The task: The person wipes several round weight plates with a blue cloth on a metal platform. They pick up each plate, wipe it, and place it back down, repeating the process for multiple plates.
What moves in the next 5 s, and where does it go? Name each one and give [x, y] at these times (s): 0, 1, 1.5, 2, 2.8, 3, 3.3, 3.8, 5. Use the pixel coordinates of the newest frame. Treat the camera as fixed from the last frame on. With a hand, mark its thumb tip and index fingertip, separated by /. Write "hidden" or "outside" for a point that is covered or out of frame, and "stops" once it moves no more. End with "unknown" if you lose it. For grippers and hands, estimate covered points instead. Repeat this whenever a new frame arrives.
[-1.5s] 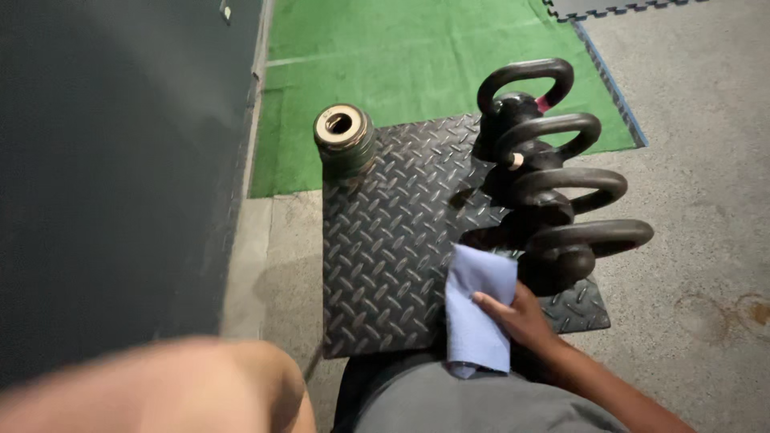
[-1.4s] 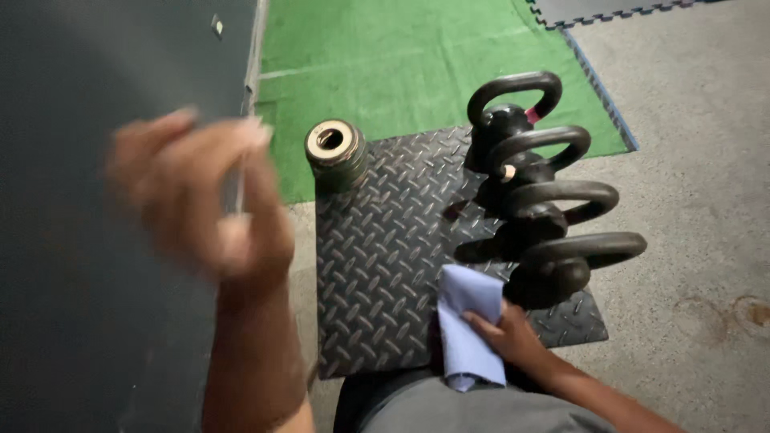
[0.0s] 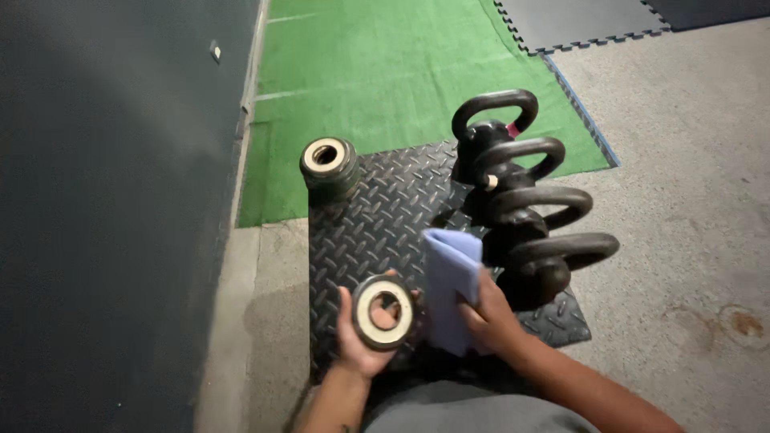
blue cloth: [452, 286] [402, 313] [407, 308] [396, 307] [445, 348] [437, 314] [406, 297] [402, 294] [444, 332]
small white weight plate: [384, 313] [390, 348] [384, 328] [372, 309] [435, 362] [429, 350] [414, 345] hidden [420, 340]
left hand: [341, 287]/[392, 273] [355, 298]/[396, 273] [348, 295]/[399, 269] [326, 298]/[379, 263] [411, 327]/[444, 301] [406, 331]/[439, 305] [384, 311]/[419, 314] [378, 301]/[413, 305] [397, 348]/[446, 326]
right hand: [456, 303]/[456, 276] [398, 371]/[374, 329] [415, 359]/[388, 315] [403, 378]/[382, 322] [443, 379]/[443, 334] [444, 342]/[441, 295] [424, 354]/[403, 308] [406, 348]/[390, 284] [453, 340]/[450, 320]

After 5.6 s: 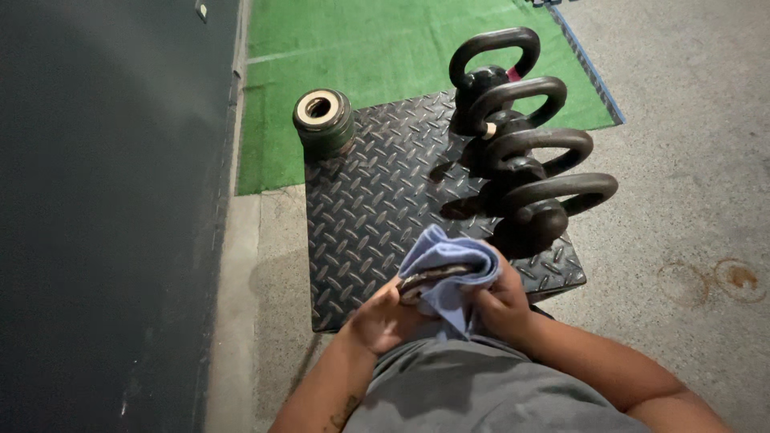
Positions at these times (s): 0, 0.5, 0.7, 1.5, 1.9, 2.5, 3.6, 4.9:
blue cloth: [450, 269] [467, 256] [463, 264] [435, 273] [458, 268] [468, 276] stops
small white weight plate: [431, 283] [441, 263] [435, 271] [407, 257] [343, 220] [331, 191] [340, 193] [331, 197]
small white weight plate: [319, 108] [319, 108] [319, 108] [319, 108] [319, 108] [319, 108] [319, 108] [335, 154]
left hand: [398, 287]/[437, 263] [403, 271]/[408, 240] [394, 268]/[449, 284] [401, 268]/[445, 259] [376, 237]/[320, 201] [352, 207]/[300, 170] [351, 175]/[294, 156] [321, 141]/[319, 122]
right hand: [464, 280]/[462, 268] [477, 273]/[474, 260] [474, 284]/[467, 259] [447, 290]/[448, 266] [465, 294]/[461, 259] [476, 294]/[474, 269] [489, 300]/[473, 270] [483, 293]/[472, 269]

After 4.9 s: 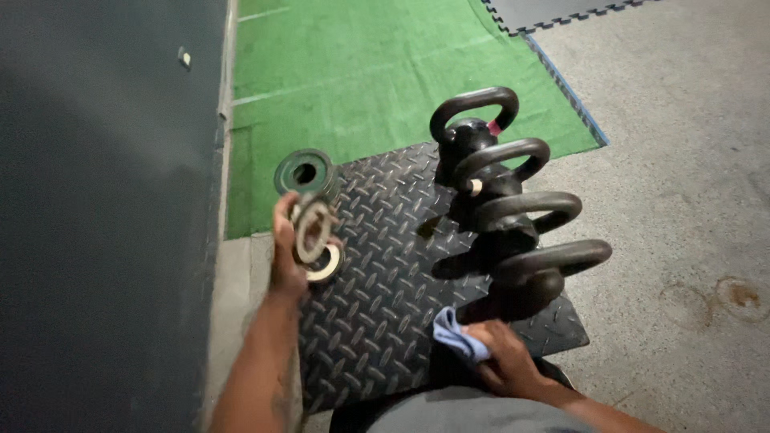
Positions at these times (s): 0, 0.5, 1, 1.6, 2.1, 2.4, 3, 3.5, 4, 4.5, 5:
blue cloth: [457, 337] [419, 329] [413, 384] [432, 347] [422, 364] [433, 344] [431, 356] [436, 349] [431, 348] [430, 344] [422, 373]
small white weight plate: [313, 231] [408, 394] [411, 379] [415, 364] [397, 370] [421, 351] [408, 359] [422, 357] [414, 355] [409, 346] [393, 363]
left hand: [297, 221]/[296, 194] [370, 430]/[388, 313] [420, 406]/[393, 302] [364, 367]/[433, 349] [416, 390]/[390, 318] [398, 364]/[374, 303] [390, 360]/[408, 319] [380, 338]/[436, 332] [421, 368]/[395, 303] [430, 373]/[398, 311] [395, 367]/[407, 305]
right hand: [476, 357]/[464, 332] [430, 397]/[420, 330] [431, 408]/[413, 378] [452, 376]/[448, 342] [430, 397]/[424, 357] [450, 371]/[436, 342] [450, 389]/[434, 350] [459, 391]/[443, 342] [435, 380]/[430, 340] [440, 373]/[431, 341] [437, 398]/[434, 378]

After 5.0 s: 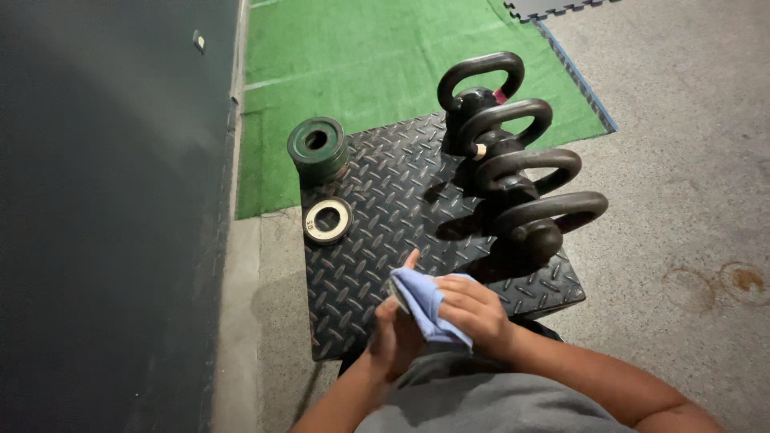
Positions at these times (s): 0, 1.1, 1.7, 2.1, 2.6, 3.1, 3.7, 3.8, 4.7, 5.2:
blue cloth: [428, 306] [462, 303] [464, 302] [464, 303] [464, 303] [463, 301] [461, 304] [462, 305] [474, 282] [389, 283]
small white weight plate: [402, 298] [336, 213] [336, 212] [338, 213] [337, 208] [339, 207] [326, 212] stops
green weight plate: [315, 141] [315, 141] [315, 141] [315, 141] [315, 141] [315, 141] [315, 141] [315, 141] [363, 284] [369, 329]
left hand: [403, 299]/[416, 252] [354, 234]/[320, 190] [357, 236]/[329, 189] [356, 237]/[335, 193] [355, 229]/[335, 190] [358, 228]/[336, 188] [355, 147]/[310, 121] [356, 148]/[312, 119] [308, 278]/[375, 244] [329, 298]/[385, 261]
right hand: [442, 326]/[439, 311] [469, 315]/[460, 301] [469, 313]/[461, 300] [471, 313]/[461, 300] [470, 314]/[461, 299] [471, 315]/[460, 298] [478, 319]/[456, 303] [475, 318]/[457, 302] [489, 298]/[485, 269] [371, 364]/[351, 292]

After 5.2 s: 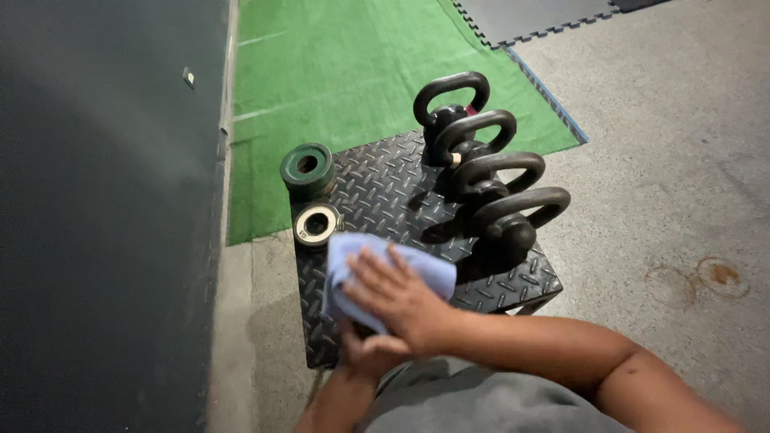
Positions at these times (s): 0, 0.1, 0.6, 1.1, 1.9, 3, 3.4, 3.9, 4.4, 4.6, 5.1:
blue cloth: [379, 277] [387, 262] [387, 259] [387, 277] [417, 317] [430, 313] [451, 297] [440, 313] [446, 297] [453, 297] [438, 307]
green weight plate: [363, 325] [366, 312] [380, 319] [395, 331] [392, 354] [400, 318] [423, 303] [411, 320] [419, 305] [427, 299] [406, 308]
left hand: [324, 297]/[375, 259] [319, 295]/[370, 258] [300, 309]/[363, 277] [354, 312]/[402, 289] [379, 305]/[418, 297] [426, 319]/[387, 262] [368, 314]/[399, 281] [380, 323]/[396, 282] [377, 288]/[380, 264] [366, 293]/[427, 281] [428, 327]/[377, 268]
right hand: [366, 354]/[344, 288] [374, 337]/[361, 270] [376, 330]/[360, 265] [386, 327]/[351, 283] [416, 353]/[401, 302] [436, 327]/[418, 308] [446, 316]/[435, 284] [441, 339]/[422, 304] [443, 318]/[437, 291] [443, 315]/[431, 282] [441, 324]/[429, 298]

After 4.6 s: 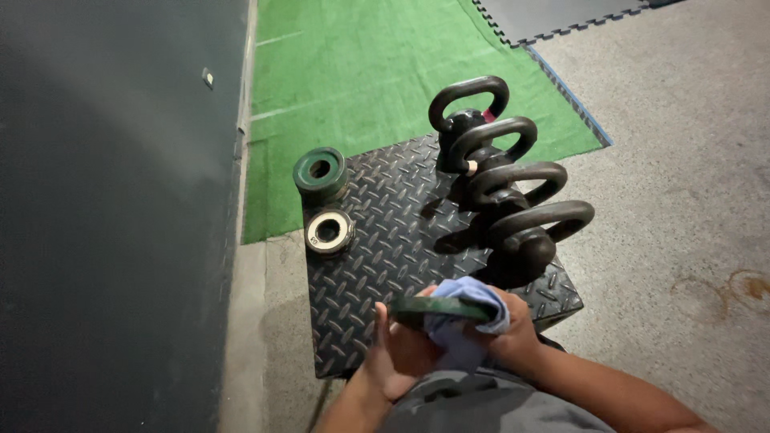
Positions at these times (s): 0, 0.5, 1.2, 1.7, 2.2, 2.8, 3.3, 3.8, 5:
blue cloth: [467, 313] [451, 322] [452, 321] [461, 327] [453, 318] [444, 317] [423, 341] [419, 323] [452, 334]
green weight plate: [440, 312] [418, 321] [417, 319] [426, 337] [422, 321] [415, 309] [403, 347] [410, 384] [413, 337]
left hand: [378, 304]/[441, 293] [441, 345]/[389, 280] [432, 335]/[402, 275] [374, 291]/[447, 296] [398, 334]/[395, 279] [387, 305]/[414, 284] [386, 313]/[423, 301] [402, 322]/[453, 336] [363, 307]/[390, 299]
right hand: [457, 333]/[444, 296] [455, 341]/[442, 313] [464, 345]/[444, 309] [445, 347]/[429, 324] [452, 345]/[440, 311] [445, 352]/[435, 310] [429, 325]/[408, 284] [418, 350]/[403, 279] [441, 311]/[431, 297]

